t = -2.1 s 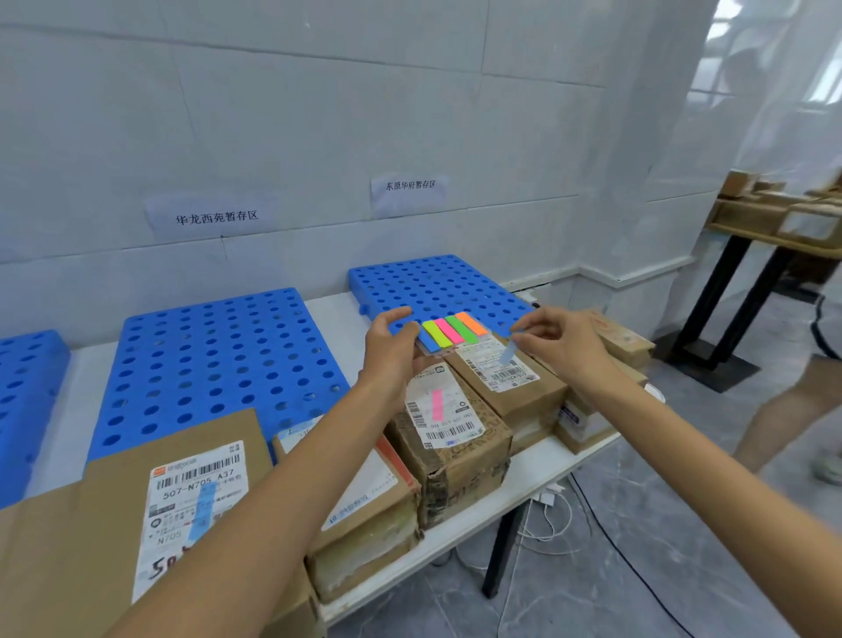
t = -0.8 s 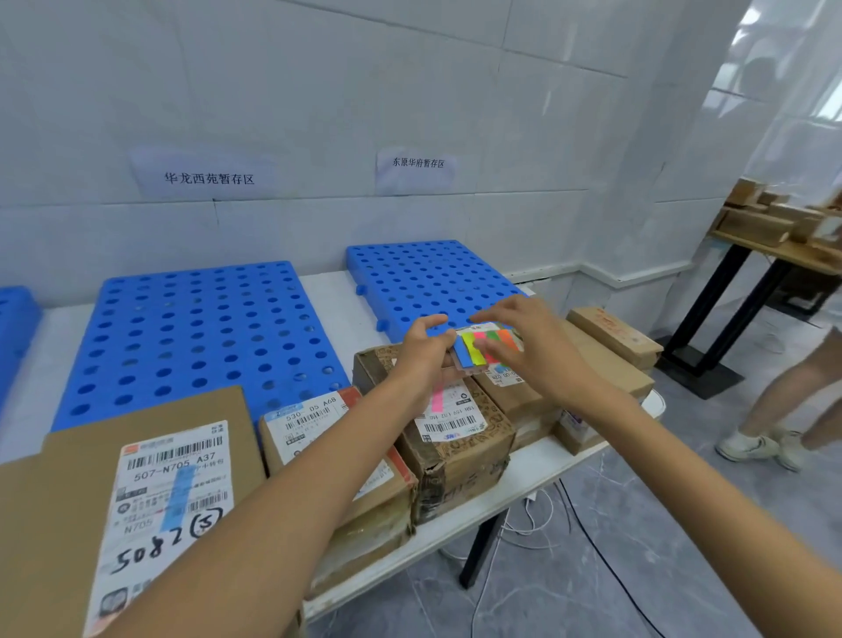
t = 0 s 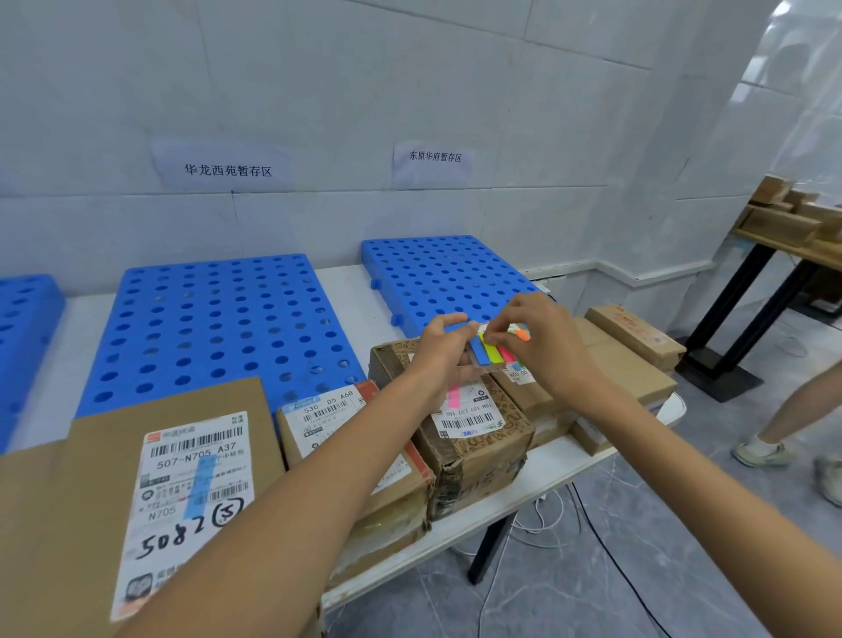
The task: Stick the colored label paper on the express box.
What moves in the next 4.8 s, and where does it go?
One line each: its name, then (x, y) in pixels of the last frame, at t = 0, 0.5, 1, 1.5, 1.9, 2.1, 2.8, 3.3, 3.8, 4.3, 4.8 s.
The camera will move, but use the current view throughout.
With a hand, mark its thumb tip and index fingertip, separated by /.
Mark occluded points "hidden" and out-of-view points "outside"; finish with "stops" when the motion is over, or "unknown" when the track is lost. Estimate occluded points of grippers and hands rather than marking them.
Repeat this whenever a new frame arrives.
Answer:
pad of multicolored sticky flags: (497, 349) (498, 347) (503, 348) (501, 350) (501, 352) (497, 352) (507, 352) (530, 301) (563, 347) stops
yellow sticky flag: hidden hidden hidden hidden hidden hidden (546, 335) (615, 348) hidden hidden hidden
left hand: (476, 324)/(471, 319) (482, 321)/(476, 318) (484, 331)/(489, 323) (483, 326)/(489, 325) (486, 332)/(488, 326) (483, 334)/(481, 329) (484, 327)/(480, 319) (504, 289)/(499, 277) (541, 323)/(539, 311) (548, 325)/(541, 314) (541, 328)/(537, 311)
right hand: (484, 336)/(486, 339) (488, 337)/(484, 329) (493, 333)/(489, 322) (492, 337)/(488, 326) (493, 336)/(488, 321) (489, 339)/(484, 326) (548, 329)/(548, 325) (596, 336)/(599, 335) (599, 345)/(596, 343) (557, 341)/(548, 328) (558, 341)/(561, 338)

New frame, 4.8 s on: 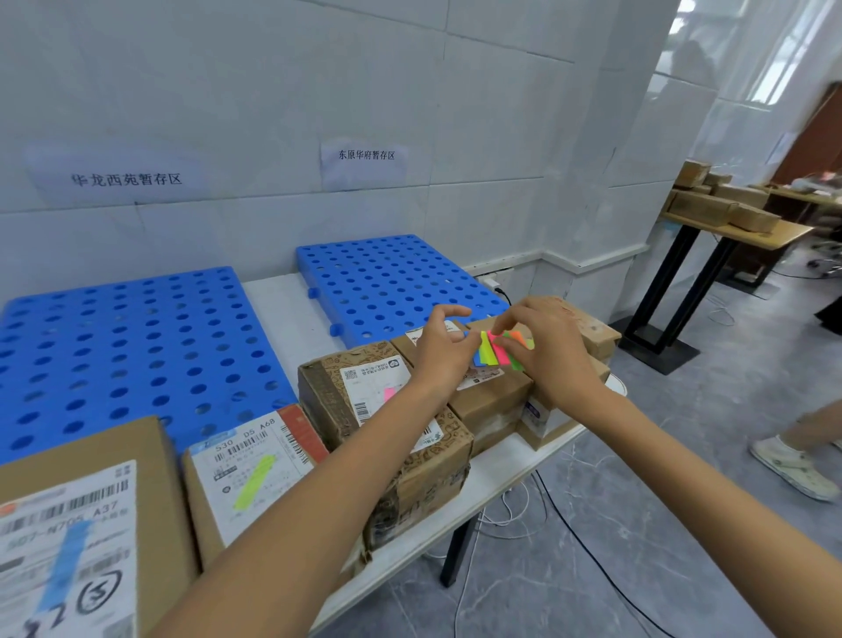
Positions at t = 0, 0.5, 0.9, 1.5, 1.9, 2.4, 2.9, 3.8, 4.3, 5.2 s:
pad of multicolored sticky flags: (497, 349) (496, 350) (494, 347) (485, 342) (477, 341) (532, 317) (533, 332) outside hidden hidden
pink sticky flag: hidden hidden hidden hidden (511, 322) (570, 310) hidden hidden hidden hidden
left hand: (477, 329)/(472, 312) (475, 330)/(471, 313) (474, 330)/(469, 312) (462, 327)/(453, 311) (448, 330)/(438, 317) (498, 309)/(490, 295) (503, 321)/(497, 305) outside unknown
right hand: (493, 341)/(497, 338) (494, 337)/(493, 339) (496, 333)/(499, 333) (497, 346)/(503, 343) (527, 312)/(532, 313) (587, 304)/(585, 301) (560, 318)/(582, 325) (121, 351)/(106, 362) outside unknown

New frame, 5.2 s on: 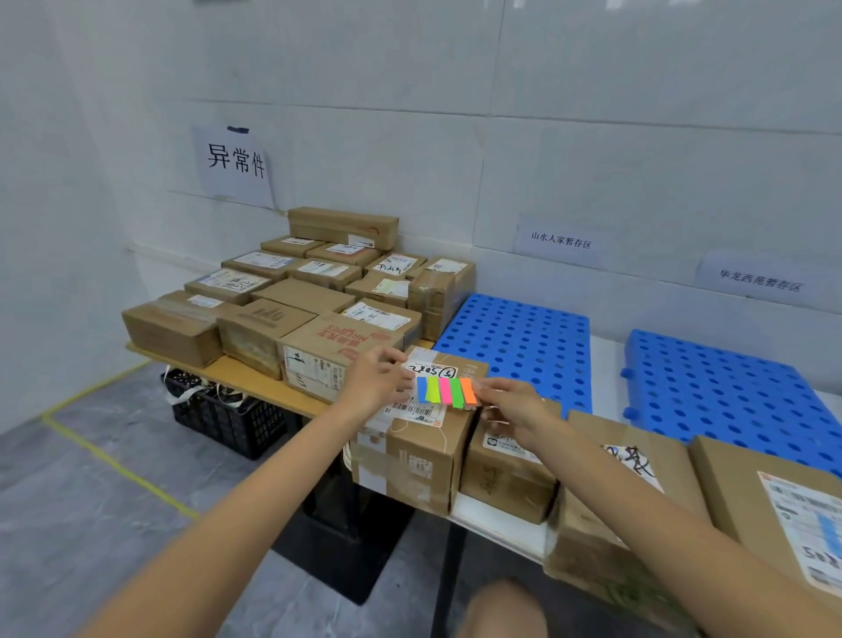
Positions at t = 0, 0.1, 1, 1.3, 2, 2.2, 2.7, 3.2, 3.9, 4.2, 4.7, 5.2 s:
pad of multicolored sticky flags: (446, 391) (445, 397) (439, 407) (439, 407) (439, 407) (439, 407) (439, 407) (439, 407) (448, 406) (478, 396) (494, 372) (580, 141)
cardboard box with red lettering: (331, 353) (331, 353) (331, 353) (339, 362) (407, 277) (516, 343) (627, 434) (636, 438) stops
left hand: (400, 370)/(404, 360) (396, 374)/(402, 363) (309, 353)/(299, 332) (324, 363)/(306, 363) (378, 269)/(364, 264) (484, 312)/(484, 306) (597, 395)/(585, 386) (497, 372)/(496, 356) (452, 414)/(418, 383) (480, 408)/(449, 395) (488, 395)/(477, 378) (566, 156)/(565, 184)
right hand: (473, 389)/(469, 386) (472, 391)/(470, 390) (409, 326)/(408, 324) (373, 335)/(385, 325) (448, 258)/(454, 250) (571, 310)/(565, 313) (685, 408)/(689, 403) (672, 374)/(662, 364) (646, 377)/(635, 376) (635, 311)/(624, 309) (488, 377)/(490, 379) (572, 177)/(567, 177)

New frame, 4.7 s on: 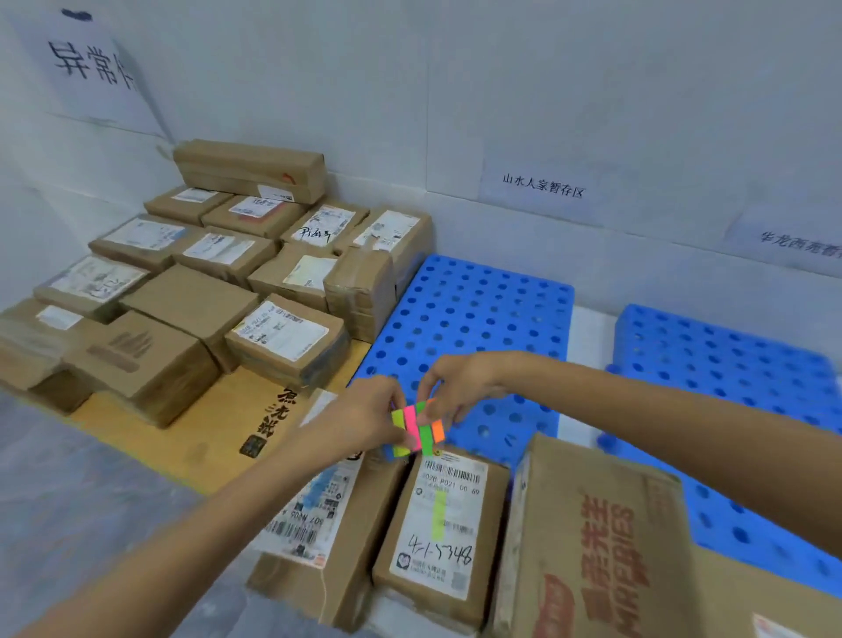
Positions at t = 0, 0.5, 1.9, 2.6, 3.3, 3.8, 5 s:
pad of multicolored sticky flags: (414, 429) (507, 66) outside (710, 337) (561, 425) (590, 463) (133, 294)
cardboard box with red lettering: (603, 546) (603, 546) (603, 546) (603, 546) (603, 546) (615, 558) (152, 362)
blue sticky flag: hidden hidden hidden hidden (600, 551) (148, 342) (148, 342)
left hand: (416, 443)/(401, 421) (489, 95)/(499, 151) (811, 332)/outside (627, 366)/(630, 378) (518, 442)/(544, 438) (543, 470)/(557, 475) (126, 309)/(157, 321)
right hand: (415, 420)/(423, 414) (508, 140)/(504, 134) (762, 333)/(759, 352) (688, 408)/(699, 412) (642, 505)/(660, 521) (646, 528)/(701, 446) (208, 350)/(249, 310)

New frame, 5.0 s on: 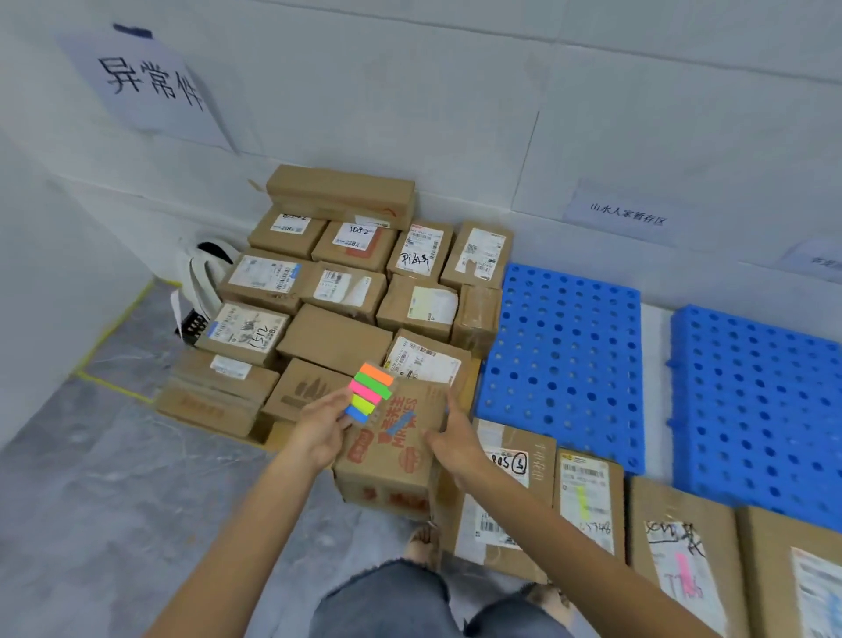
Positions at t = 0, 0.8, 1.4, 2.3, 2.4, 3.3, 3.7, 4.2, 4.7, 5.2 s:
pad of multicolored sticky flags: (367, 392) (393, 398) (417, 404) (417, 384) (419, 384) (419, 389) (412, 378) (363, 347) (370, 347) (368, 357)
left hand: (352, 395)/(364, 394) (389, 385)/(394, 383) (401, 391)/(417, 369) (405, 387)/(415, 361) (406, 389)/(417, 360) (409, 364)/(419, 367) (406, 362)/(412, 364) (349, 340)/(350, 340) (356, 340)/(359, 341) (356, 350)/(358, 350)
right hand: (428, 429)/(437, 388) (413, 390)/(416, 367) (404, 403)/(408, 383) (414, 382)/(416, 366) (415, 381)/(418, 372) (417, 381)/(416, 376) (411, 383)/(410, 377) (441, 352)/(439, 349) (431, 361)/(432, 359) (435, 350)/(437, 340)

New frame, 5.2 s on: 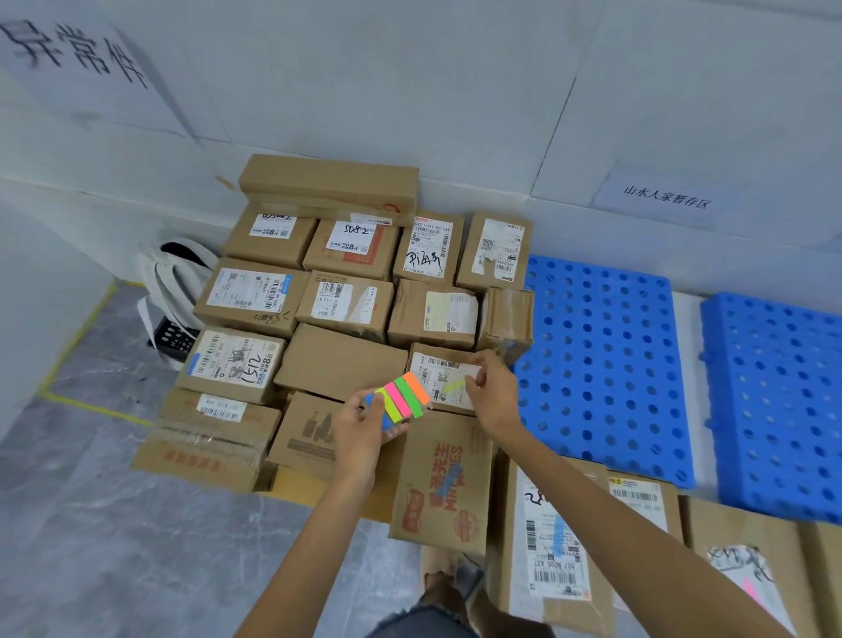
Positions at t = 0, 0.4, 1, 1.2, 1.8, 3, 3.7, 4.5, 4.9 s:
pad of multicolored sticky flags: (397, 400) (455, 444) (494, 481) (489, 450) (384, 332) (393, 313) (489, 362) (503, 377) (497, 365)
left hand: (381, 393)/(384, 392) (437, 427)/(449, 423) (476, 465)/(487, 458) (470, 431)/(480, 426) (365, 321)/(373, 321) (381, 303)/(386, 299) (471, 337)/(487, 345) (484, 359)/(504, 358) (484, 345)/(494, 351)
right hand: (469, 375)/(470, 362) (454, 441)/(445, 411) (500, 471)/(507, 471) (497, 457)/(505, 454) (464, 305)/(464, 308) (457, 300)/(448, 294) (473, 365)/(475, 327) (494, 364)/(499, 361) (486, 363)/(493, 364)

